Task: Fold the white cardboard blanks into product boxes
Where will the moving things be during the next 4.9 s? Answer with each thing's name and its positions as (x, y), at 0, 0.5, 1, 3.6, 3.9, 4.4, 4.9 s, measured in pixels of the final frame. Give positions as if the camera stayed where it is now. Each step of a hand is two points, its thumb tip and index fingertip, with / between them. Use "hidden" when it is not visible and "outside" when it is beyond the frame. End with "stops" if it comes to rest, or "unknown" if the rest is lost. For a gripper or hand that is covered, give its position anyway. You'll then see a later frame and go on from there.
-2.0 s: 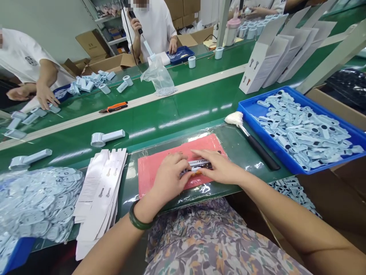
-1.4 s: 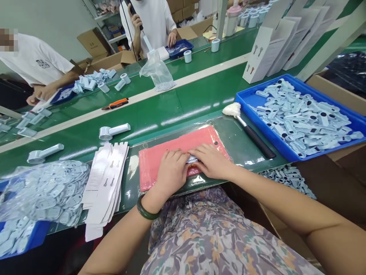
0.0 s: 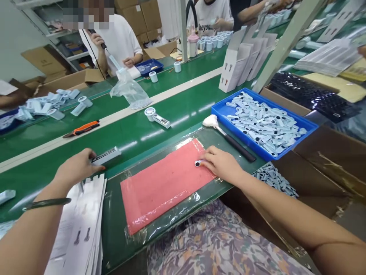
light blue handheld magnifier: (102, 159) (172, 178) (165, 181) (153, 123) stops
light blue handheld magnifier: (5, 197) (5, 197) (5, 197) (23, 188) (112, 161) (155, 186) (163, 186)
small light blue cover with black button: (200, 163) (193, 160) (172, 177) hidden hidden hidden hidden
small light blue cover with black button: hidden hidden hidden (191, 170) (187, 160) (169, 173) hidden
left hand: (103, 161)/(92, 160) (172, 185)/(171, 175) (169, 179)/(170, 180) (37, 182)/(25, 185) (116, 169)/(116, 160) (166, 179)/(166, 173) (168, 186)/(170, 181)
right hand: (200, 164)/(197, 161) (196, 159)/(187, 159) (175, 173)/(175, 176) (191, 169)/(191, 169) (189, 161)/(186, 162) (172, 173)/(172, 173) (174, 184)/(166, 178)

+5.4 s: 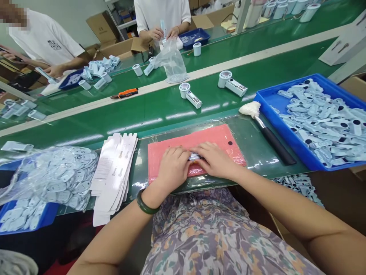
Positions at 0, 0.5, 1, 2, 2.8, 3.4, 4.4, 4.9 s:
light blue handheld magnifier: (192, 157) (180, 104) (184, 97) stops
white cardboard product box: (116, 170) (116, 170) (116, 170) (128, 211) (166, 207) (151, 220) hidden (88, 255)
left hand: (189, 158)/(191, 155) (173, 104)/(178, 107) (154, 134)/(151, 118) (110, 194)/(115, 177) (166, 229)/(153, 185) (164, 213)/(136, 193) (140, 205)/(123, 179) (168, 176)/(161, 163)
right hand: (196, 158)/(189, 151) (208, 146)/(205, 135) (207, 149)/(203, 144) (155, 179)/(153, 174) (192, 182)/(186, 165) (158, 192)/(152, 176) (154, 223)/(125, 180) (168, 200)/(152, 161)

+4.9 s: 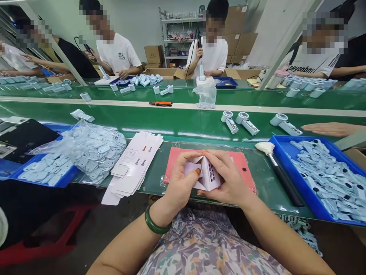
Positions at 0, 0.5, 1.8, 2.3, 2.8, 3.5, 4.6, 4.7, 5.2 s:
white cardboard product box: (202, 173) (199, 164) (220, 98) (248, 105) stops
white cardboard product box: (136, 162) (136, 162) (136, 162) (136, 162) (141, 188) (186, 207) (188, 190) (190, 189) (201, 181)
left hand: (200, 171)/(200, 158) (182, 156)/(190, 139) (172, 149)/(167, 140) (144, 167)/(140, 155) (139, 178)/(134, 161) (188, 250)/(176, 187) (183, 200)/(175, 182) (182, 197)/(184, 181) (181, 217)/(164, 175)
right hand: (197, 190)/(202, 152) (206, 193)/(212, 144) (211, 113)/(224, 106) unknown

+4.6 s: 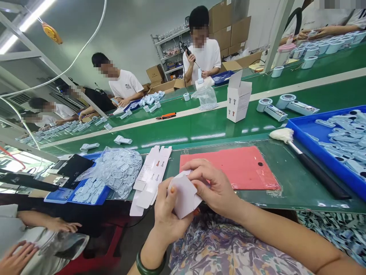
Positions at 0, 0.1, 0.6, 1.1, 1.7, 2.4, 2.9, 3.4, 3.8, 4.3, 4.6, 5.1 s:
white cardboard product box: (184, 194) (185, 193) (171, 185) (189, 183) (180, 182) (179, 148) (224, 101) (244, 99) stops
white cardboard product box: (153, 174) (153, 174) (153, 174) (153, 174) (153, 174) (153, 174) (153, 174) (153, 174) (151, 173) (169, 224) (183, 230) (191, 213)
left hand: (193, 204)/(174, 189) (191, 202)/(180, 187) (173, 217)/(160, 184) (191, 175)/(189, 164) (168, 172)/(173, 147) (165, 155)/(156, 144) (197, 152)/(195, 147) (165, 178)/(155, 168) (160, 185)/(156, 174) (164, 206)/(164, 190) (176, 213)/(178, 202) (191, 243)/(184, 197)
right hand: (189, 182)/(186, 183) (188, 180)/(187, 185) (184, 218)/(174, 149) (194, 192)/(183, 162) (195, 210)/(189, 155) (209, 182)/(203, 160) (218, 115)/(235, 101) (230, 124)/(241, 116) (166, 147)/(168, 151) (196, 215)/(191, 207) (211, 232)/(200, 222) (204, 187)/(199, 192)

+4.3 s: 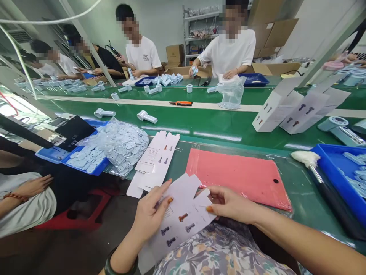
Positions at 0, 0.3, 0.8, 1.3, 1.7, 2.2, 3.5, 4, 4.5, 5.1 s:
white cardboard product box: (175, 218) (189, 227) (204, 213) (195, 200) (205, 202) (203, 195) (215, 172) (226, 147) (282, 108) (306, 110)
left hand: (169, 196)/(172, 180) (180, 206)/(183, 195) (196, 242)/(193, 193) (189, 215)/(170, 173) (195, 210)/(181, 181) (212, 207)/(184, 191) (187, 171)/(196, 141) (205, 146)/(204, 137) (215, 161)/(211, 153) (163, 174)/(164, 162)
right hand: (206, 215)/(197, 205) (218, 237)/(205, 223) (221, 190)/(209, 192) (215, 205)/(213, 209) (208, 198)/(202, 184) (241, 235)/(261, 139) (214, 194)/(224, 151) (230, 169)/(223, 155) (275, 115)/(293, 113) (205, 134)/(204, 135)

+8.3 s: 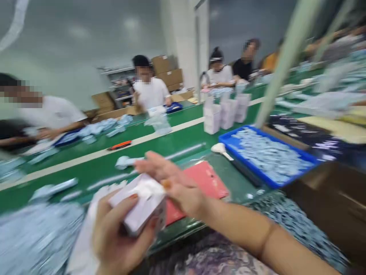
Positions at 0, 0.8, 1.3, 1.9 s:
white cardboard product box: (139, 203) (150, 217) (148, 214) (169, 172)
left hand: (151, 217)/(137, 205) (159, 206)/(148, 187) (126, 219)/(131, 184) (145, 187)/(149, 176)
right hand: (157, 192)/(142, 160) (174, 213)/(156, 190) (170, 215)/(160, 182) (168, 193)/(170, 181)

